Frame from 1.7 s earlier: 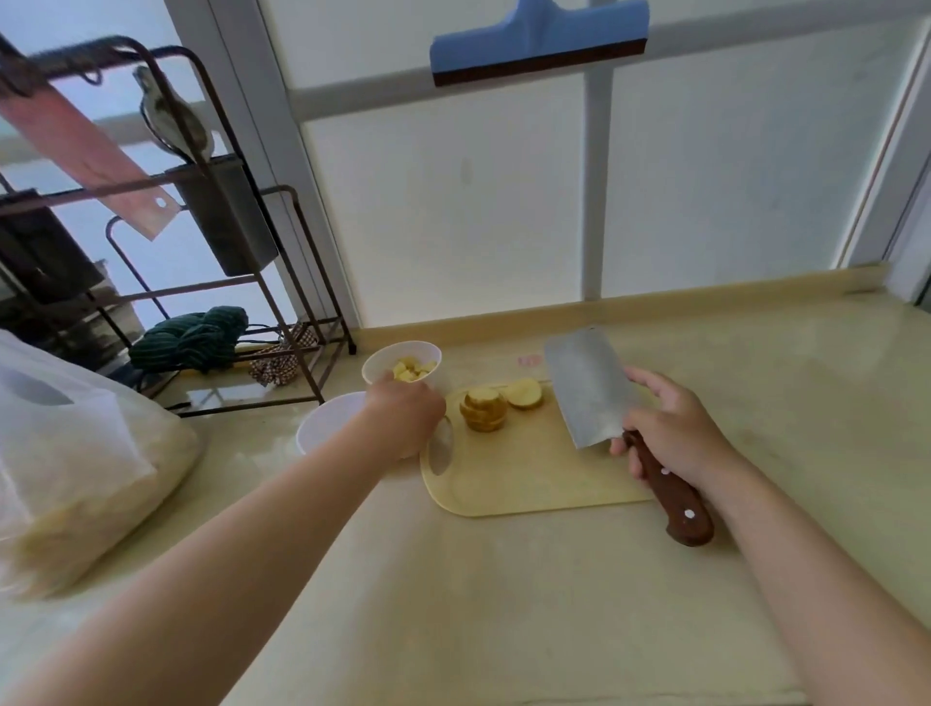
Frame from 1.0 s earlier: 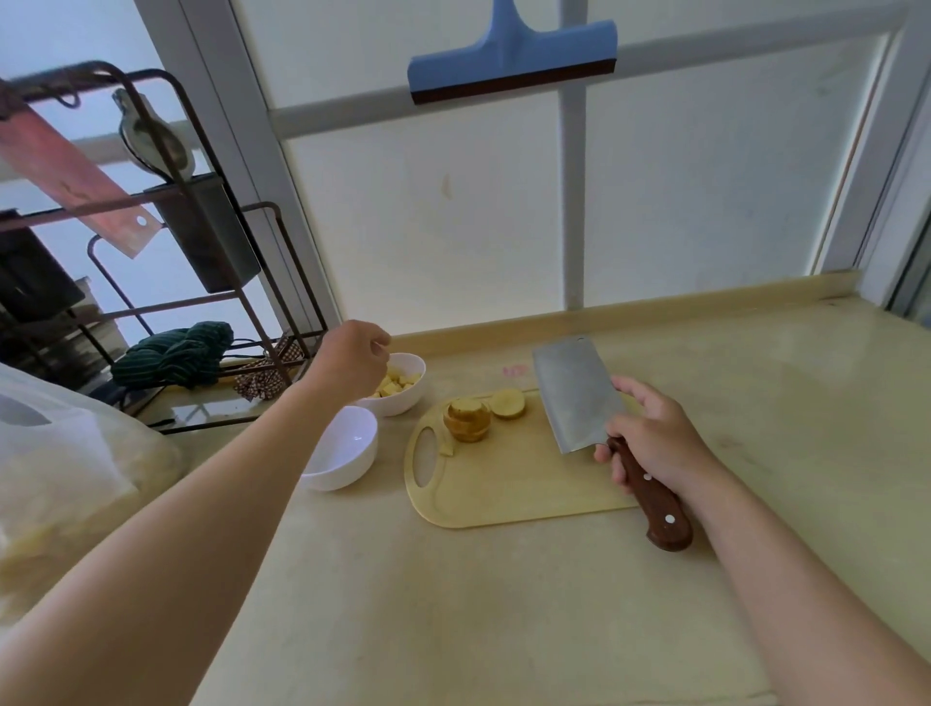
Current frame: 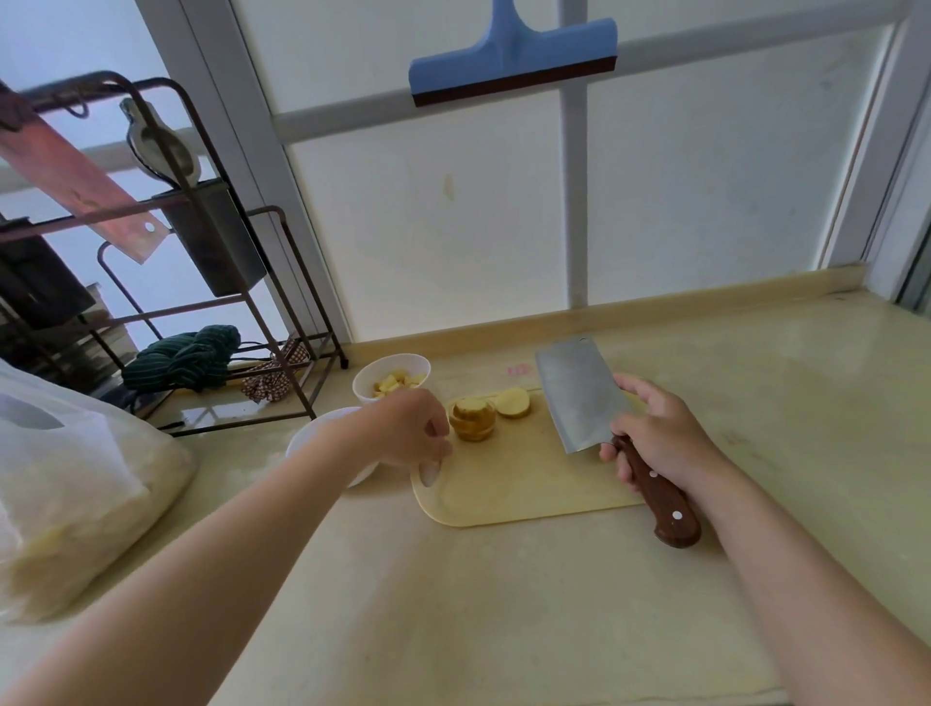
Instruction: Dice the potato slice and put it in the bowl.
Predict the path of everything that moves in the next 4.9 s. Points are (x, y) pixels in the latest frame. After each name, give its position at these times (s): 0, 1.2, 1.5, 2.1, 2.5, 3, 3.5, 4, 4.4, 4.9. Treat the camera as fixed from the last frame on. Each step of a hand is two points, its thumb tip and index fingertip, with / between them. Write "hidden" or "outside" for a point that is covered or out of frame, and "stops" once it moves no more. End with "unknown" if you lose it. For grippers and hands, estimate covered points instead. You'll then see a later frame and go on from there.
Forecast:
cleaver with brown handle: (591, 409) (590, 408) (608, 397) (651, 392) (616, 413) (603, 410) (596, 408) (577, 405) (590, 400) (605, 425)
potato slice: (511, 400) (511, 400) (532, 409) (575, 426) (586, 438) (589, 437) (587, 439) (586, 441) stops
left hand: (448, 443)/(440, 443) (470, 381)/(479, 367) (520, 410)/(523, 390) (573, 446)/(565, 418) (579, 449)/(581, 440) (586, 450)/(586, 455) (588, 446)/(586, 452) (583, 447)/(587, 456) (579, 447)/(579, 459) (577, 446)/(576, 458)
right hand: (620, 427)/(603, 373) (619, 426)/(602, 373) (633, 419)/(627, 369) (677, 409)/(661, 352) (644, 417)/(602, 360) (637, 416)/(618, 406) (633, 415)/(602, 394) (610, 414)/(551, 349) (625, 402)/(562, 335) (627, 427)/(563, 361)

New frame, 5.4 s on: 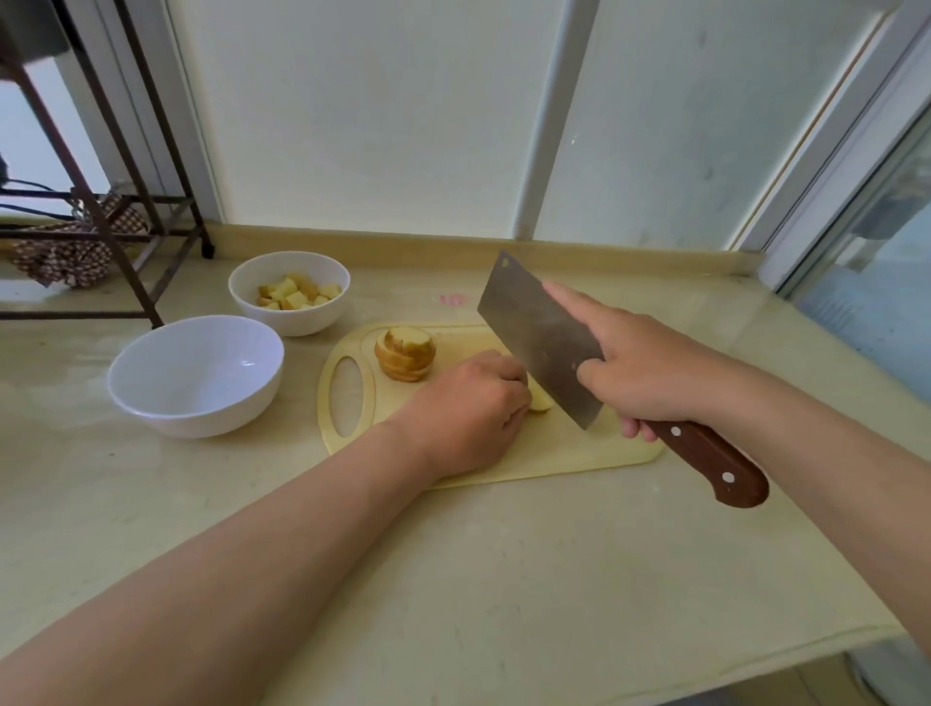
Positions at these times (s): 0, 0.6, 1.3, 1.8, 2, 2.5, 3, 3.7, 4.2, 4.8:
cleaver with brown handle: (556, 351) (543, 369) (541, 360) (526, 363) (520, 352) (587, 319) (580, 329) (595, 327) (601, 338) (590, 350)
potato slice: (537, 397) (532, 405) (529, 405) (527, 394) (527, 390) (525, 380) (535, 388) (529, 385) (527, 388) (540, 395)
left hand: (530, 397)/(516, 413) (524, 395)/(512, 414) (520, 394)/(515, 408) (515, 394)/(510, 399) (512, 395)/(509, 402) (502, 383)/(500, 388) (554, 407)/(543, 351) (533, 401)/(524, 347) (513, 399)/(528, 355) (558, 406)/(533, 360)
right hand: (589, 360)/(535, 266) (571, 383)/(517, 293) (576, 369)/(518, 277) (556, 374)/(502, 286) (557, 363)/(500, 275) (606, 342)/(579, 275) (601, 350)/(574, 298) (615, 346)/(596, 291) (619, 353)/(599, 294) (612, 363)/(590, 303)

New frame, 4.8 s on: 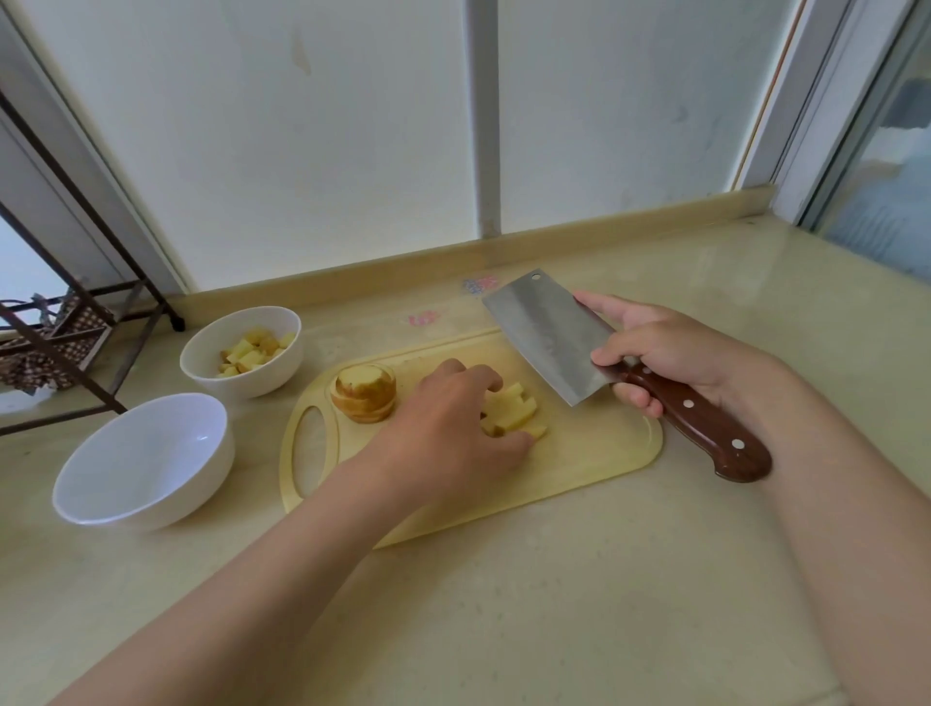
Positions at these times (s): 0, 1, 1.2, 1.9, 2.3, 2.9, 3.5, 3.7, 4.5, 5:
cleaver with brown handle: (567, 346) (580, 297) (576, 300) (567, 314) (593, 341) (558, 384) (548, 388) (545, 402) (509, 348) (520, 392)
left hand: (530, 422)/(502, 372) (479, 356)/(500, 346) (478, 364)/(481, 353) (530, 440)/(509, 382) (516, 423)/(507, 384) (514, 426)/(512, 394) (503, 421)/(505, 409) (503, 418)/(510, 408) (491, 431)/(487, 416) (484, 424)/(489, 417)
right hand: (592, 357)/(559, 294) (599, 320)/(570, 264) (593, 324)/(561, 267) (592, 336)/(560, 270) (627, 358)/(577, 265) (593, 397)/(537, 300) (591, 396)/(517, 292) (584, 406)/(510, 306) (550, 361)/(492, 257) (563, 398)/(493, 294)

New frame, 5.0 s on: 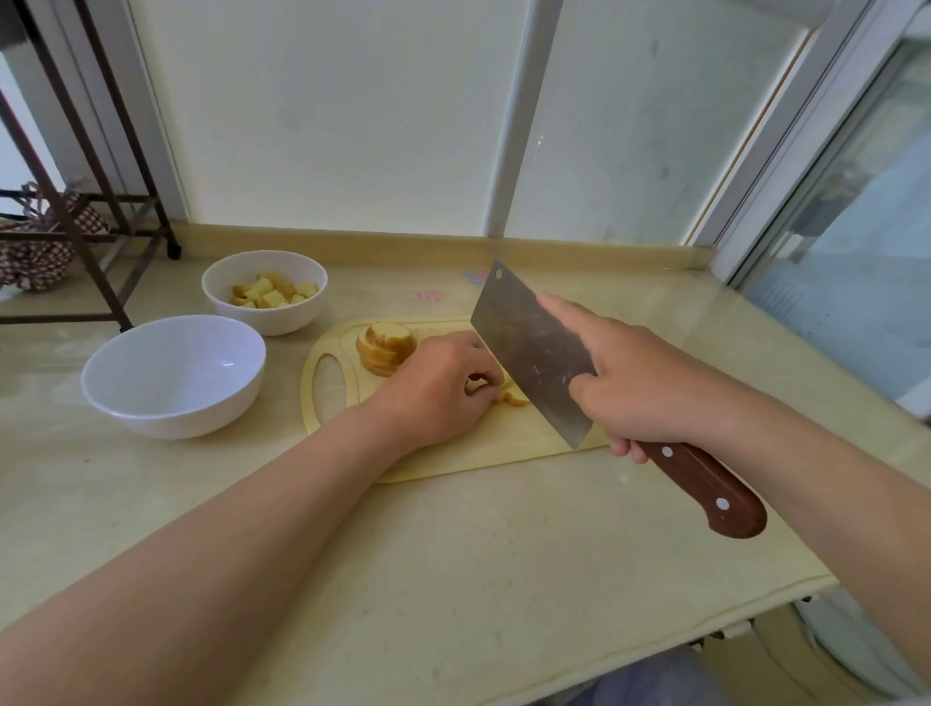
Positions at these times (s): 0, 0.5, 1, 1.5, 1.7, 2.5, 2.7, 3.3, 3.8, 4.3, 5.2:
cleaver with brown handle: (545, 362) (512, 355) (592, 336) (572, 396) (543, 403) (507, 337) (414, 282) (330, 293) (371, 255) (389, 248) (533, 293)
potato slice: (511, 393) (502, 392) (514, 381) (511, 380) (513, 379) (478, 303) (383, 253) (322, 272) (272, 287) stops
left hand: (497, 391)/(502, 386) (497, 386)/(503, 381) (493, 392)/(499, 382) (501, 395)/(507, 354) (502, 396)/(507, 355) (433, 267)/(455, 214) (346, 192)/(340, 157) (336, 258)/(353, 262) (268, 240)/(286, 231) (221, 182)/(245, 164) (413, 342)/(417, 319)
right hand: (583, 371)/(537, 278) (544, 372)/(503, 285) (619, 357)/(602, 282) (591, 403)/(570, 354) (561, 407)/(549, 352) (538, 336)/(518, 289) (451, 281)/(428, 240) (352, 276)/(322, 262) (401, 248)/(376, 225) (419, 240)/(398, 209) (566, 305)/(553, 246)

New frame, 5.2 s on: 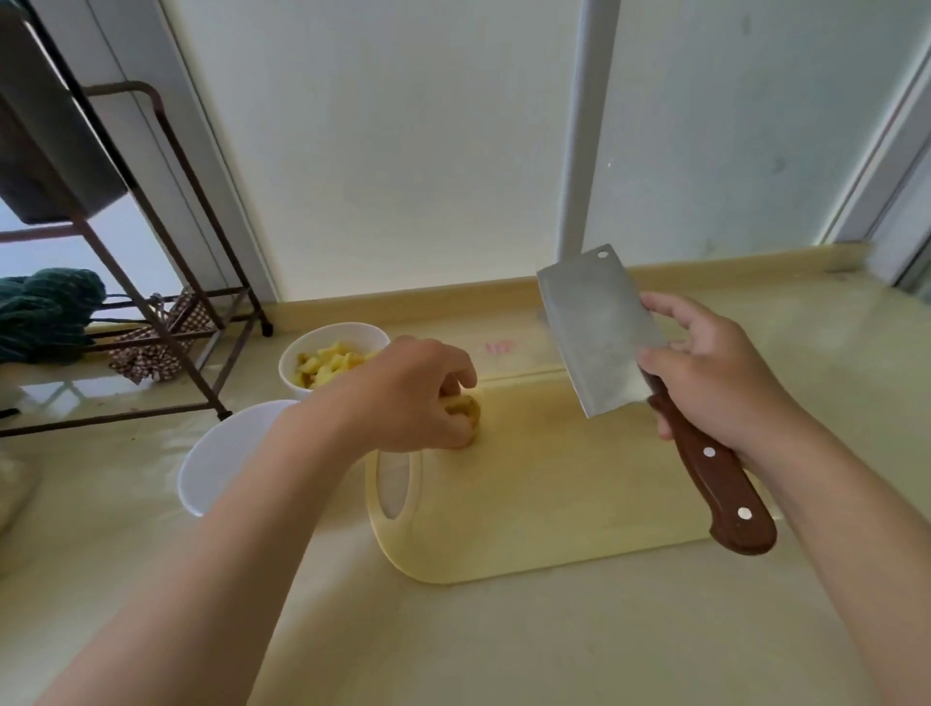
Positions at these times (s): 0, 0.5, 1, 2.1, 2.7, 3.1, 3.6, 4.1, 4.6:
cleaver with brown handle: (607, 346) (676, 327) (660, 358) (654, 399) (665, 420) (663, 442) (632, 404) (650, 447) (617, 404)
potato slice: (460, 406) (598, 467) (626, 467) (629, 445) (623, 454) (623, 459) (612, 451) (609, 461) (609, 460)
left hand: (470, 417)/(476, 387) (569, 430)/(562, 409) (649, 495)/(594, 487) (615, 459)/(628, 455) (614, 464)/(621, 467) (614, 460)/(614, 467) (591, 461)/(597, 467) stops
right hand: (650, 357)/(627, 290) (731, 343)/(694, 276) (700, 355)/(674, 289) (683, 434)/(625, 360) (722, 451)/(637, 339) (722, 467)/(620, 362) (683, 435)/(608, 332) (707, 474)/(616, 366) (669, 434)/(598, 328)

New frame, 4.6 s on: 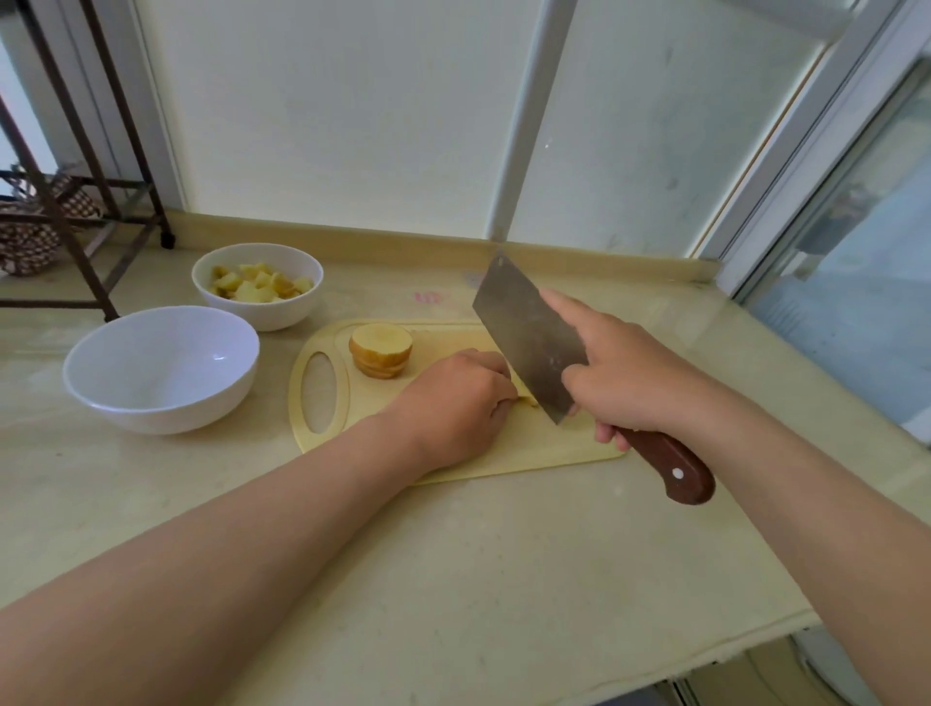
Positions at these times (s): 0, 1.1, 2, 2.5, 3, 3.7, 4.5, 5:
cleaver with brown handle: (540, 345) (616, 386) (614, 354) (625, 395) (577, 376) (546, 385) (610, 400) (558, 415)
potato slice: (525, 396) (531, 397) (532, 406) (532, 405) (523, 402) (522, 407) (512, 390) (509, 384)
left hand: (506, 393)/(508, 406) (530, 408)/(535, 365) (508, 334)/(512, 320) (524, 423)/(537, 383) (523, 413)/(525, 388) (516, 408)/(515, 404) (520, 409)/(512, 343) (503, 397)/(508, 365)
right hand: (579, 371)/(532, 278) (652, 411)/(623, 325) (632, 388)/(622, 324) (662, 424)/(631, 328) (615, 394)/(566, 303) (584, 413)/(538, 315) (637, 430)/(631, 356) (578, 436)/(569, 368)

